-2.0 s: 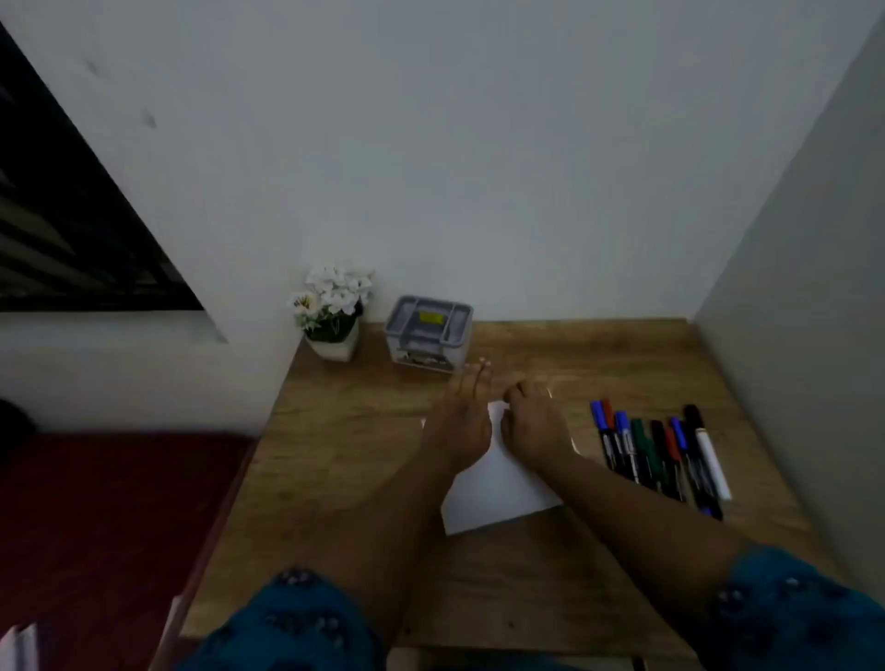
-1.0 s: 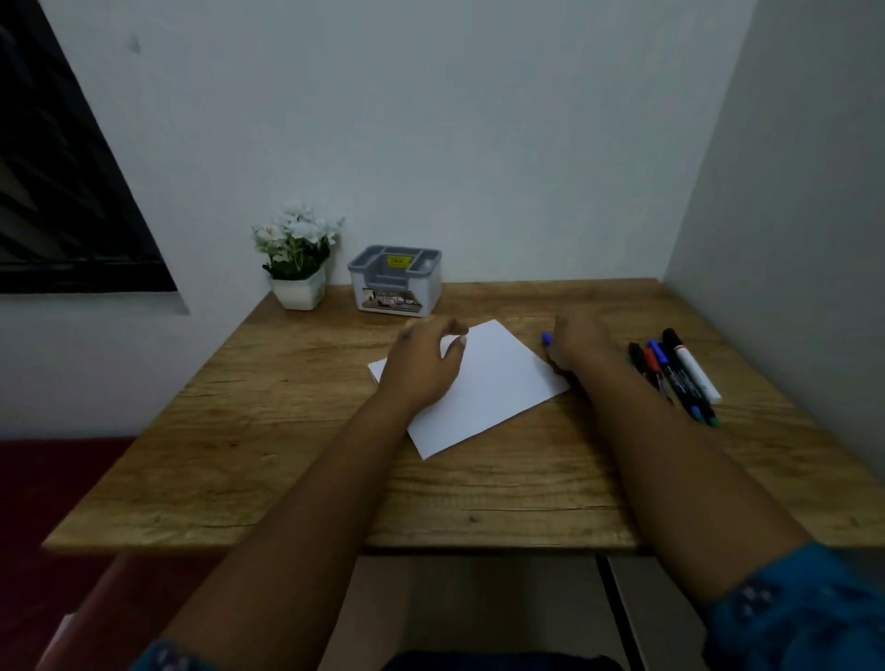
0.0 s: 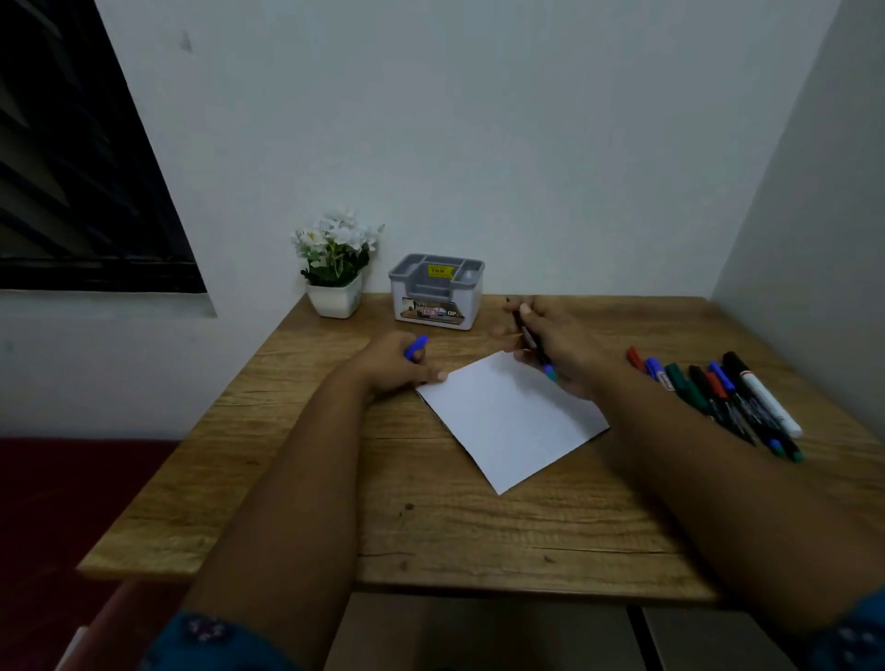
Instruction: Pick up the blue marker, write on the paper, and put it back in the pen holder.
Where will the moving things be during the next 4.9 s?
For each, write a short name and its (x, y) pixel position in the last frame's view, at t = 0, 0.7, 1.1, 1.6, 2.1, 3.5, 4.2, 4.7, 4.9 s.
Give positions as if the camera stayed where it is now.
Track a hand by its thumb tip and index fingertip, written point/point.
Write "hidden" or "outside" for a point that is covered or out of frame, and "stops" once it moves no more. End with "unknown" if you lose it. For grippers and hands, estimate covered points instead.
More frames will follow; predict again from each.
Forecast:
thin blue marker: (535, 344) (482, 368) (480, 370) (476, 370) (481, 365) (487, 364) (492, 359) (494, 356) (505, 313)
slim blue marker cap: (415, 347) (417, 367) (419, 368) (419, 366) (419, 366) (423, 365) (424, 365) (423, 365) (426, 350)
left hand: (449, 380)/(416, 365) (424, 413)/(412, 379) (425, 413)/(412, 382) (424, 412)/(414, 380) (424, 412)/(413, 380) (433, 409)/(419, 382) (431, 408)/(418, 380) (433, 407)/(419, 381) (451, 377)/(427, 370)
right hand: (520, 306)/(501, 308) (450, 406)/(439, 404) (446, 408)/(440, 410) (441, 407)/(435, 407) (447, 402)/(442, 404) (453, 403)/(451, 403) (457, 397)/(453, 397) (458, 391)/(455, 395) (468, 319)/(478, 326)

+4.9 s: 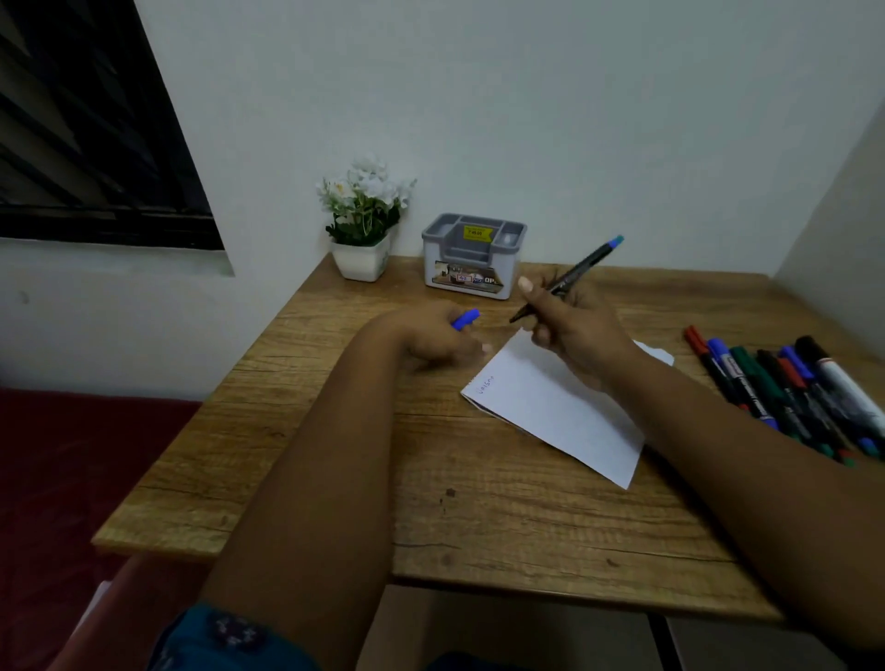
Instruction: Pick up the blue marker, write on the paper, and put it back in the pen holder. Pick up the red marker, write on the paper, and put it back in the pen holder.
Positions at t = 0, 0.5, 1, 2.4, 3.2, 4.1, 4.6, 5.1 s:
thin blue marker: (567, 279) (582, 279) (557, 276) (465, 178) (446, 212) stops
thin red marker: (714, 369) (714, 369) (714, 369) (714, 369) (714, 369) (619, 301) (559, 299) (555, 302)
slim blue marker cap: (466, 320) (498, 301) hidden hidden hidden hidden hidden hidden
red marker cap: hidden hidden hidden hidden hidden hidden (447, 284) (469, 334)
left hand: (493, 350)/(465, 342) (495, 294)/(508, 309) (506, 281)/(502, 292) (468, 272)/(438, 256) (488, 239)/(461, 227) (603, 312)/(619, 272) (480, 278)/(457, 287) (498, 364)/(503, 347)
right hand: (519, 286)/(528, 295) (564, 265)/(538, 288) (519, 273)/(529, 272) (465, 189)/(476, 118) (614, 229)/(609, 220) (621, 310)/(625, 308) (576, 293)/(538, 275) (519, 303)/(519, 339)

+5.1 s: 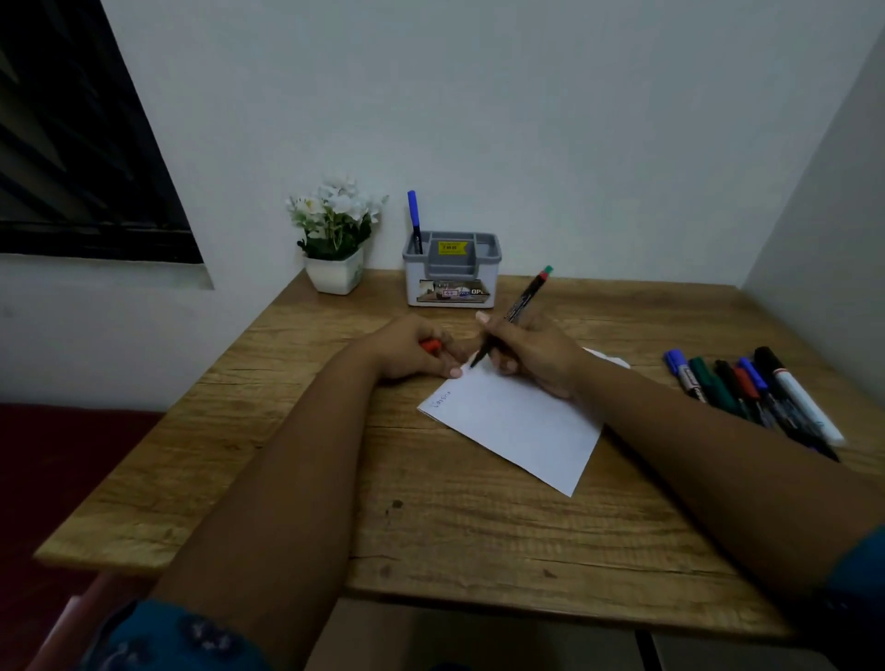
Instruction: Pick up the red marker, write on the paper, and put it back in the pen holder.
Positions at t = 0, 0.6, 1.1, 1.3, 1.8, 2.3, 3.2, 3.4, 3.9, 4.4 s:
thin red marker: (514, 314) (497, 334) (500, 331) (501, 332) (503, 330) (505, 329) (508, 326) (511, 323) (547, 273) (511, 295)
red marker cap: (431, 346) (430, 347) (428, 346) (429, 347) (428, 347) (429, 347) (428, 346) (428, 347) (440, 315) hidden
left hand: (459, 375)/(465, 359) (448, 383)/(457, 368) (448, 381)/(457, 366) (448, 381)/(455, 366) (447, 381)/(457, 367) (447, 381)/(459, 366) (447, 384)/(459, 368) (448, 383)/(460, 367) (443, 312)/(457, 304) (461, 307)/(471, 306)
right hand: (476, 316)/(478, 351) (463, 370)/(457, 369) (466, 368)/(460, 368) (466, 369)/(461, 367) (467, 368)/(463, 367) (470, 367)/(466, 366) (473, 361)/(470, 363) (478, 354)/(478, 360) (525, 261)/(504, 278) (472, 300)/(472, 297)

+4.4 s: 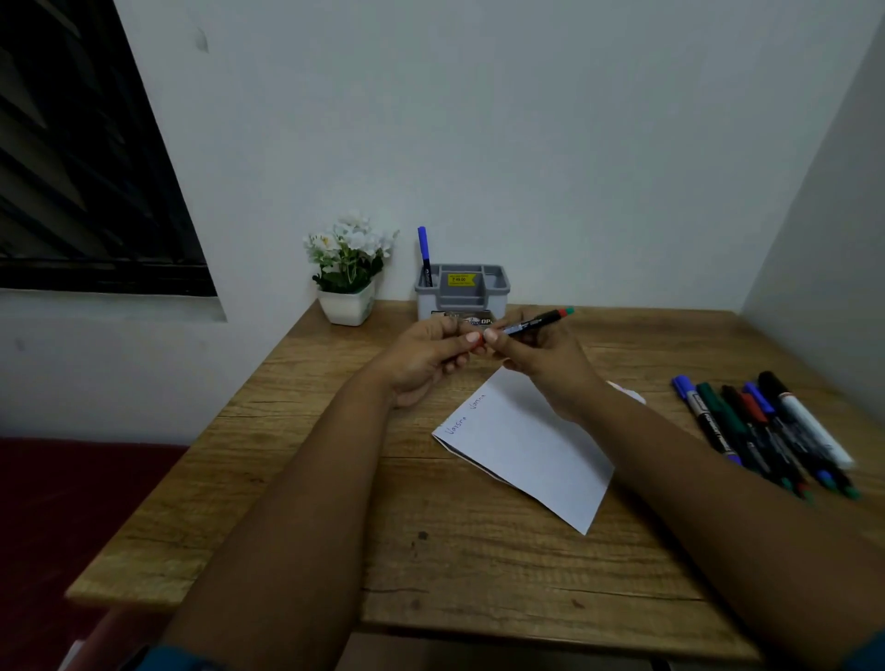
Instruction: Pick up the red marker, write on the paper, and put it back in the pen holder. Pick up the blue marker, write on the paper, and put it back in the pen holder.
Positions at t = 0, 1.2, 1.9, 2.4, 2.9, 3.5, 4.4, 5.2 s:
thin red marker: (526, 327) (519, 223) (488, 261) stops
thick blue marker: (705, 418) hidden hidden hidden (559, 372) (591, 394) (538, 331) (527, 365)
wide blue marker cap: hidden hidden hidden hidden hidden (442, 334) (454, 371) (455, 374)
left hand: (476, 338)/(485, 337) (424, 300)/(424, 282) (475, 334)/(467, 318) (548, 348)/(531, 351) (518, 340)/(519, 343) (435, 320)/(449, 324) (482, 394)/(473, 387) (481, 397)/(478, 388)
right hand: (487, 332)/(487, 329) (521, 232)/(542, 166) (565, 267)/(558, 260) (688, 381)/(686, 386) (533, 364)/(519, 347) (551, 346)/(543, 316) (506, 328)/(494, 355) (494, 390)/(490, 387)

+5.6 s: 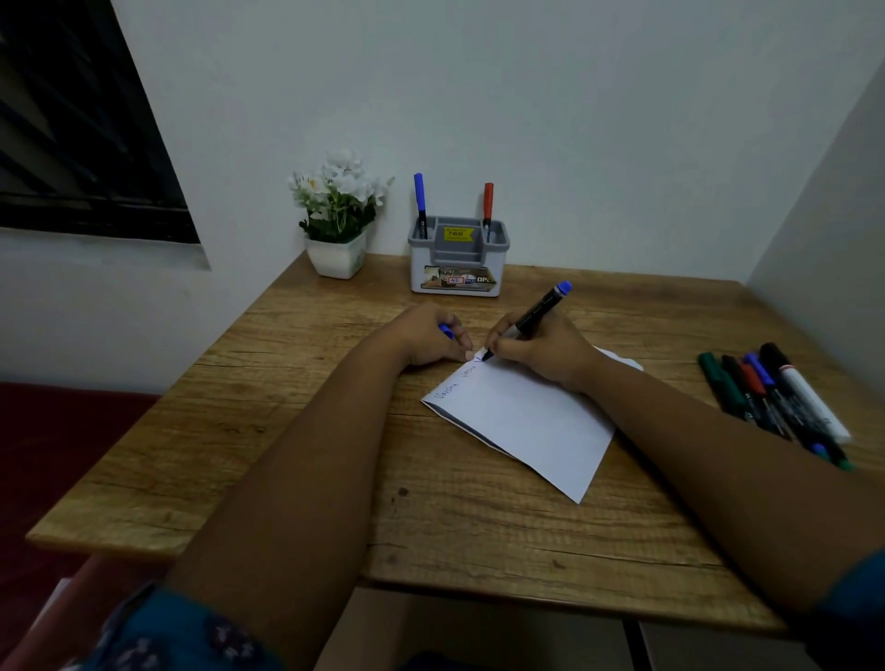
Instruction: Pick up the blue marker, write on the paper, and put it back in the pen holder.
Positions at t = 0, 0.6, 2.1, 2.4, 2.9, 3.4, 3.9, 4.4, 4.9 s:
thick blue marker: (528, 320) (532, 316) (530, 313) (533, 312) (536, 310) (566, 270) (505, 303) (513, 289) (468, 279)
wide blue marker cap: (447, 331) (446, 331) (449, 330) (450, 330) (450, 331) (441, 312) (452, 303) hidden hidden
left hand: (472, 358)/(470, 349) (470, 359)/(471, 348) (473, 358)/(482, 346) (474, 356)/(482, 345) (473, 356)/(482, 346) (487, 303)/(468, 318) (455, 288)/(464, 293) (460, 263)/(479, 270) (457, 242)/(439, 237)
right hand: (493, 343)/(490, 343) (496, 339)/(496, 340) (500, 342)/(496, 338) (499, 340)/(495, 336) (503, 336)/(500, 334) (519, 283)/(533, 281) (499, 297)/(493, 295) (494, 280)/(496, 284) (460, 282)/(458, 265)

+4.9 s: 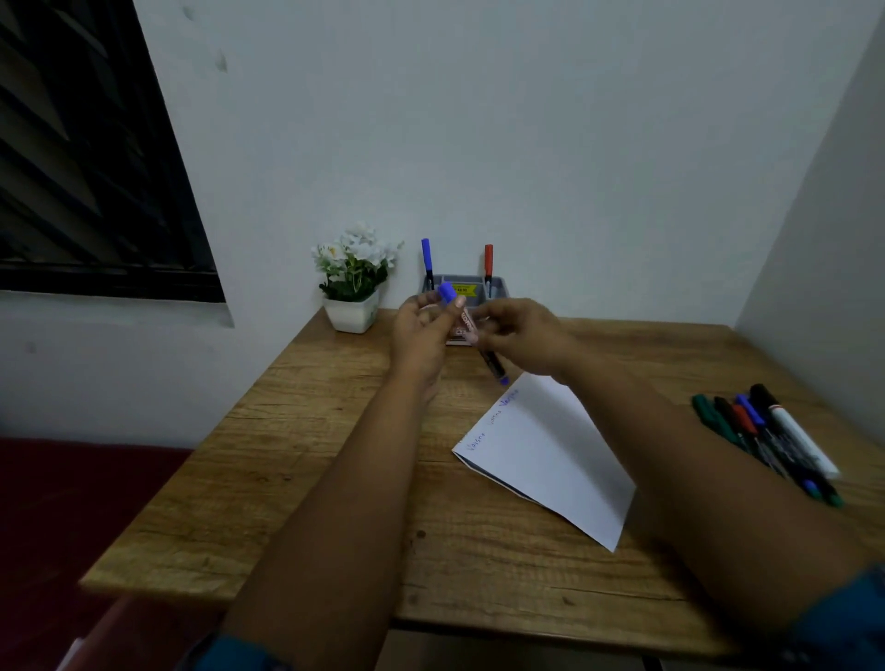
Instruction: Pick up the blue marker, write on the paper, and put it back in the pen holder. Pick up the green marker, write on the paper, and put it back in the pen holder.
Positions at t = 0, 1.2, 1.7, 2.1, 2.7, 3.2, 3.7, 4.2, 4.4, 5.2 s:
thick blue marker: (473, 333) (450, 274) stops
green marker: (716, 422) hidden (729, 447) (637, 372) (522, 347) (567, 314) (568, 354) stops
green marker cap: hidden hidden hidden hidden (437, 323) (486, 364) stops
left hand: (462, 301)/(446, 296) (493, 329)/(487, 336) (553, 360)/(541, 365) (546, 337)/(549, 343) (435, 317)/(451, 315) (514, 406)/(494, 378) (506, 400)/(492, 375) stops
right hand: (466, 336)/(464, 321) (595, 291)/(584, 282) (687, 416)/(709, 411) (599, 336)/(601, 350) (506, 344)/(494, 329) (544, 344)/(535, 351) (533, 379)/(527, 377) stops

